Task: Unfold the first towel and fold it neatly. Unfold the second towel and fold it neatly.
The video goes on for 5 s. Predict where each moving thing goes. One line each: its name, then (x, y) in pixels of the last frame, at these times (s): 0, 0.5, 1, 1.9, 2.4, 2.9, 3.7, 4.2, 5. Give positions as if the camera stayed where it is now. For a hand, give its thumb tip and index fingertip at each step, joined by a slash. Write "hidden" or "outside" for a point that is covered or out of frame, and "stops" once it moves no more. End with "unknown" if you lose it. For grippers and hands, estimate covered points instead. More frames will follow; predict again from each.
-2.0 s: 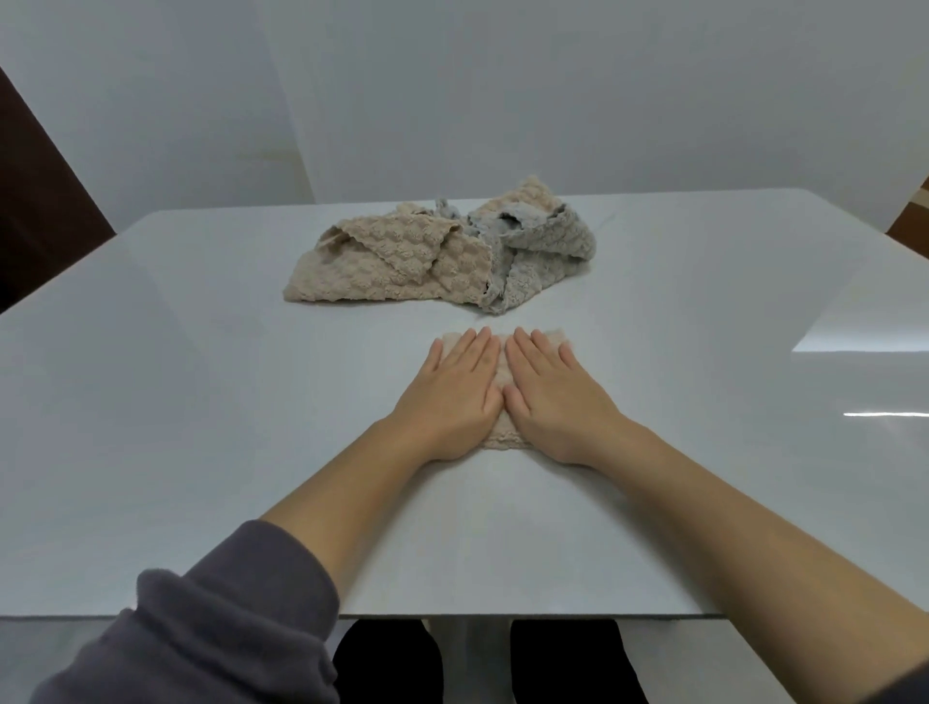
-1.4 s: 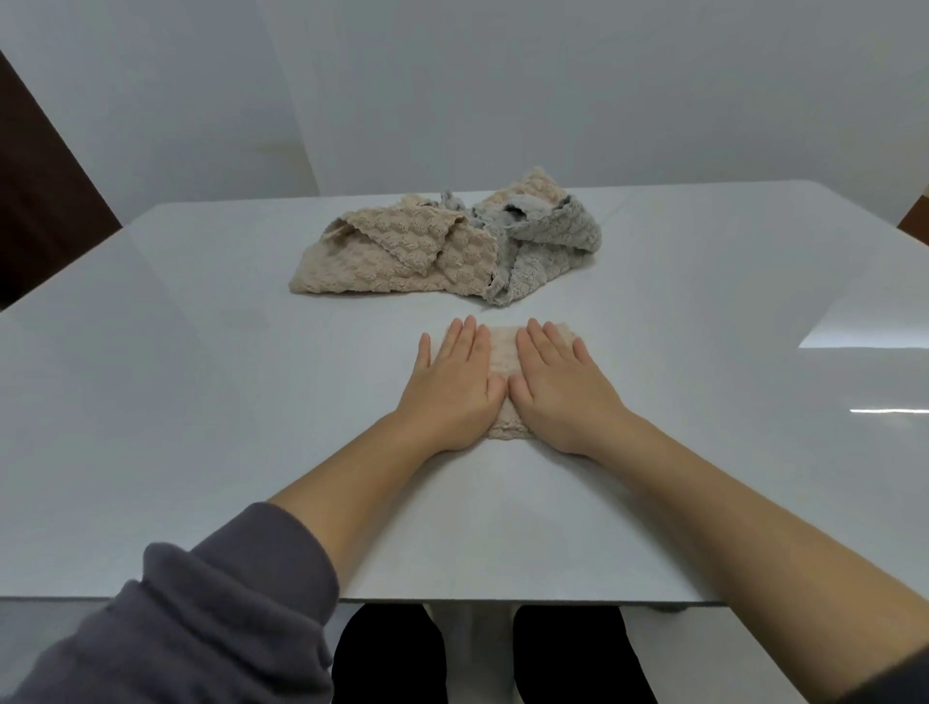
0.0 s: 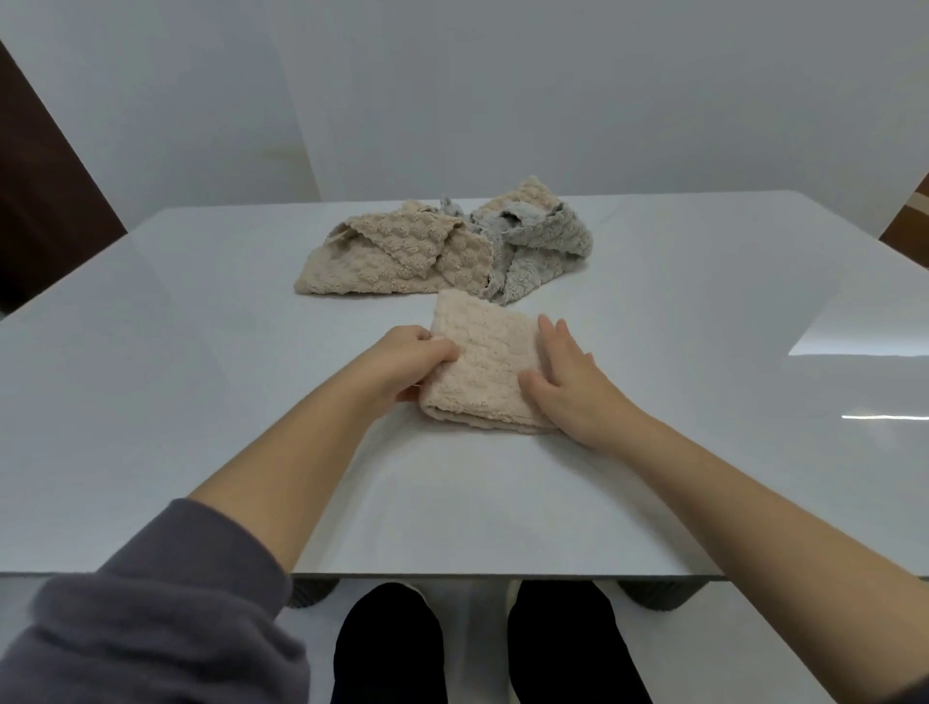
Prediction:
beige textured towel: (489, 363) (301, 334) (136, 293) (114, 289) stops
beige textured towel: (398, 255) (398, 255) (398, 255) (398, 255) (398, 255) (412, 251) (406, 258) (414, 181) (430, 412)
left hand: (457, 352)/(452, 356) (251, 325)/(254, 320) (93, 279)/(77, 270) (116, 281)/(118, 293) (308, 244)/(309, 225) (377, 234)/(389, 212) (315, 239)/(328, 253) (251, 63)/(277, 84) (326, 418)/(314, 432)
right hand: (526, 367)/(543, 315) (357, 337)/(388, 296) (173, 288)/(177, 274) (164, 292)/(176, 271) (345, 256)/(338, 245) (411, 252)/(409, 230) (479, 183)/(466, 189) (546, 41)/(526, 50) (522, 404)/(531, 407)

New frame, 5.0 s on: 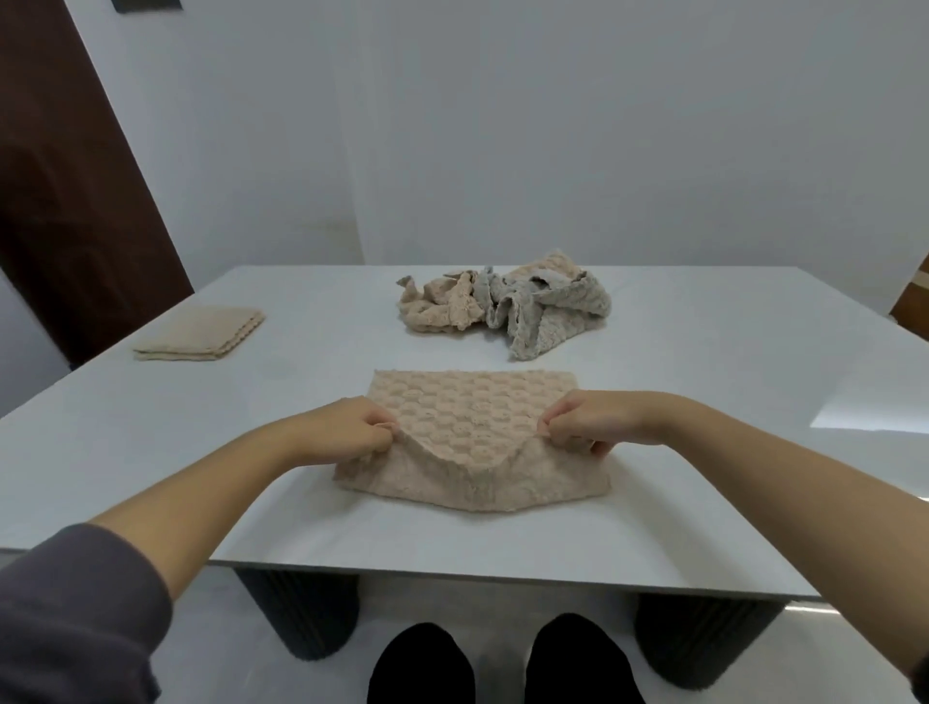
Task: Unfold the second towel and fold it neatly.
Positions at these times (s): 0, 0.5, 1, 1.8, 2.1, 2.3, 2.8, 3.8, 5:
left hand: (387, 439)/(376, 451) (424, 395)/(429, 411) (453, 397)/(448, 391) (471, 410)/(461, 372) (466, 399)/(447, 365) (470, 399)/(452, 365) (452, 383)/(451, 356) (438, 400)/(424, 367) (453, 438)/(439, 395)
right hand: (553, 437)/(562, 437) (508, 402)/(518, 400) (492, 418)/(514, 375) (510, 420)/(515, 380) (489, 395)/(515, 362) (508, 395)/(535, 362) (495, 389)/(500, 359) (483, 374)/(490, 342) (520, 404)/(531, 373)

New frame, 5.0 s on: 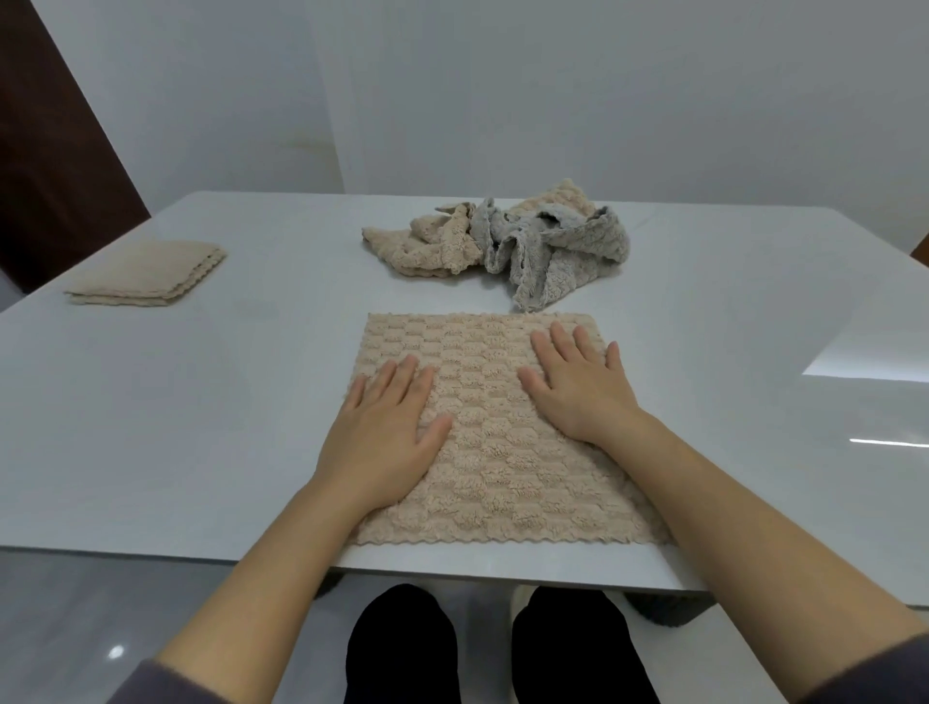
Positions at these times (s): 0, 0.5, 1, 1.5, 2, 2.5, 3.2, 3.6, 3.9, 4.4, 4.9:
beige textured towel: (489, 418) (489, 418) (489, 418) (489, 418) (489, 418) (489, 418) (483, 411) (484, 412) (485, 383) stops
left hand: (445, 405)/(429, 353) (434, 405)/(428, 354) (426, 402)/(417, 354) (486, 429)/(483, 375) (414, 441)/(392, 386) (423, 538)/(407, 516) (345, 468)/(354, 476) (348, 380)/(341, 423) (365, 333)/(347, 364) (372, 325)/(368, 314) (372, 330)/(359, 302)
right hand: (523, 364)/(536, 327) (470, 398)/(470, 354) (495, 397)/(495, 353) (496, 432)/(496, 380) (547, 442)/(551, 388) (535, 528)/(528, 501) (612, 451)/(606, 443) (602, 374)/(639, 404) (590, 325)/(606, 350) (575, 320)/(573, 312) (588, 324)/(584, 306)

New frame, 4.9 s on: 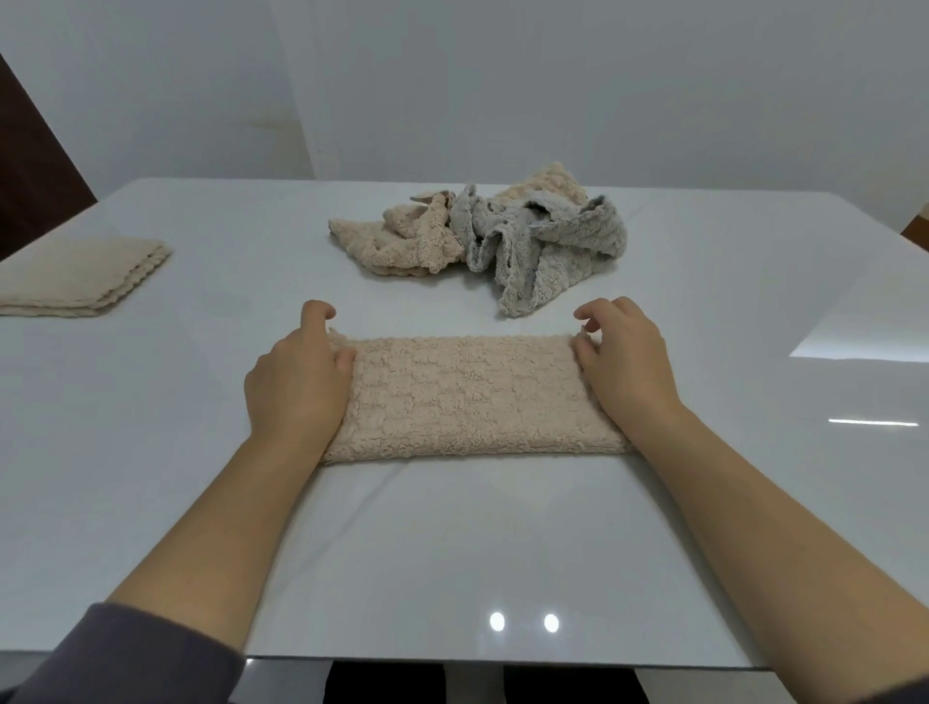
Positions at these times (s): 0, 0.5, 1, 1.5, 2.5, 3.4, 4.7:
left hand: (336, 343)/(321, 311) (428, 362)/(432, 306) (405, 376)/(394, 329) (362, 343)/(364, 343) (354, 325)/(345, 289) (322, 383)/(319, 406) (405, 377)/(389, 328)
right hand: (584, 331)/(580, 310) (507, 352)/(509, 302) (508, 382)/(520, 332) (560, 334)/(550, 319) (577, 331)/(573, 309) (411, 378)/(406, 332) (443, 367)/(455, 321)

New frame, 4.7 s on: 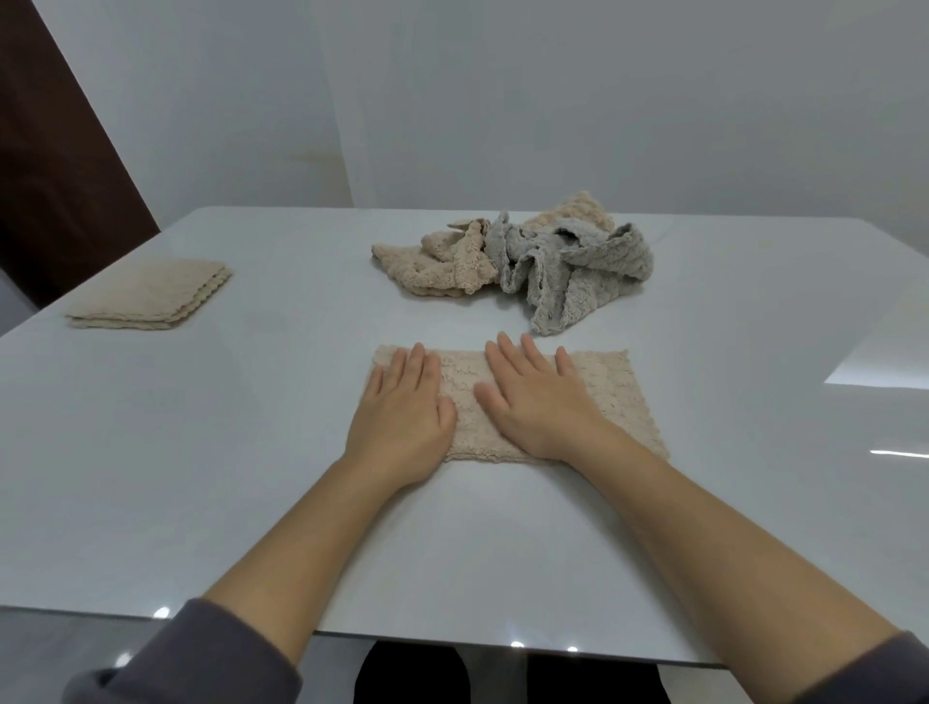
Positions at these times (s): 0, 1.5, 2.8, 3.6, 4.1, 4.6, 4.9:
beige textured towel: (511, 406) (511, 406) (504, 412) (580, 393) (593, 402) stops
left hand: (444, 389)/(429, 343) (426, 386)/(407, 345) (376, 367)/(371, 377) (520, 345)/(536, 318) (573, 417)/(560, 357) (604, 440)/(570, 353) (602, 435)/(594, 389)
right hand: (479, 380)/(490, 338) (476, 393)/(482, 351) (485, 392)/(494, 348) (605, 303)/(551, 335) (641, 378)/(619, 342) (668, 333)/(638, 312) (675, 349)/(642, 326)

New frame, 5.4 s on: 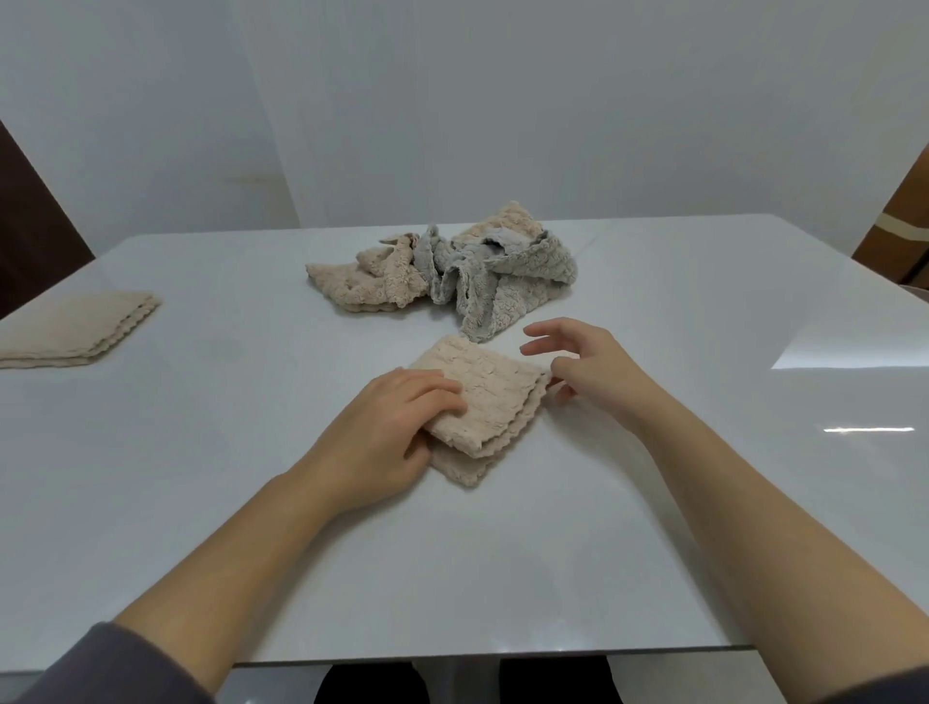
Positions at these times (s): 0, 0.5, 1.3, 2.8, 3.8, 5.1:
beige textured towel: (476, 406) (437, 387) (395, 425) (402, 416) (480, 418) (465, 441)
left hand: (420, 434)/(459, 404) (369, 361)/(377, 339) (289, 388)/(298, 409) (268, 347)/(261, 380) (480, 409)/(465, 359) (430, 389)/(405, 382)
right hand: (567, 367)/(527, 334) (516, 339)/(505, 290) (434, 441)/(424, 382) (380, 408)/(395, 363) (545, 343)/(541, 321) (450, 393)/(451, 351)

